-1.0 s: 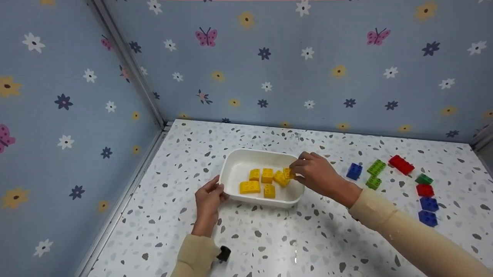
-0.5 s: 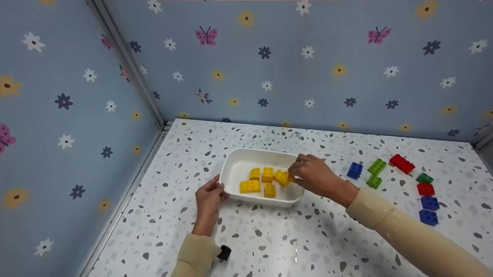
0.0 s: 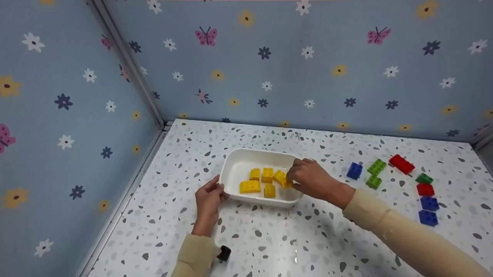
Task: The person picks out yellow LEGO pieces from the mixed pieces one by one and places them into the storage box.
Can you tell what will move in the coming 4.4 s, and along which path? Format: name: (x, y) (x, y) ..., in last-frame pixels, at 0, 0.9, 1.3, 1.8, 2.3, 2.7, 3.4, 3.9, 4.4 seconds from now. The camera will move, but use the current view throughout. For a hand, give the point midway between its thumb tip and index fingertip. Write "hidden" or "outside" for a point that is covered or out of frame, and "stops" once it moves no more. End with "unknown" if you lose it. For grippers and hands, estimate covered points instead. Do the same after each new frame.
small yellow LEGO brick: (287, 183) (285, 189) (284, 192) stops

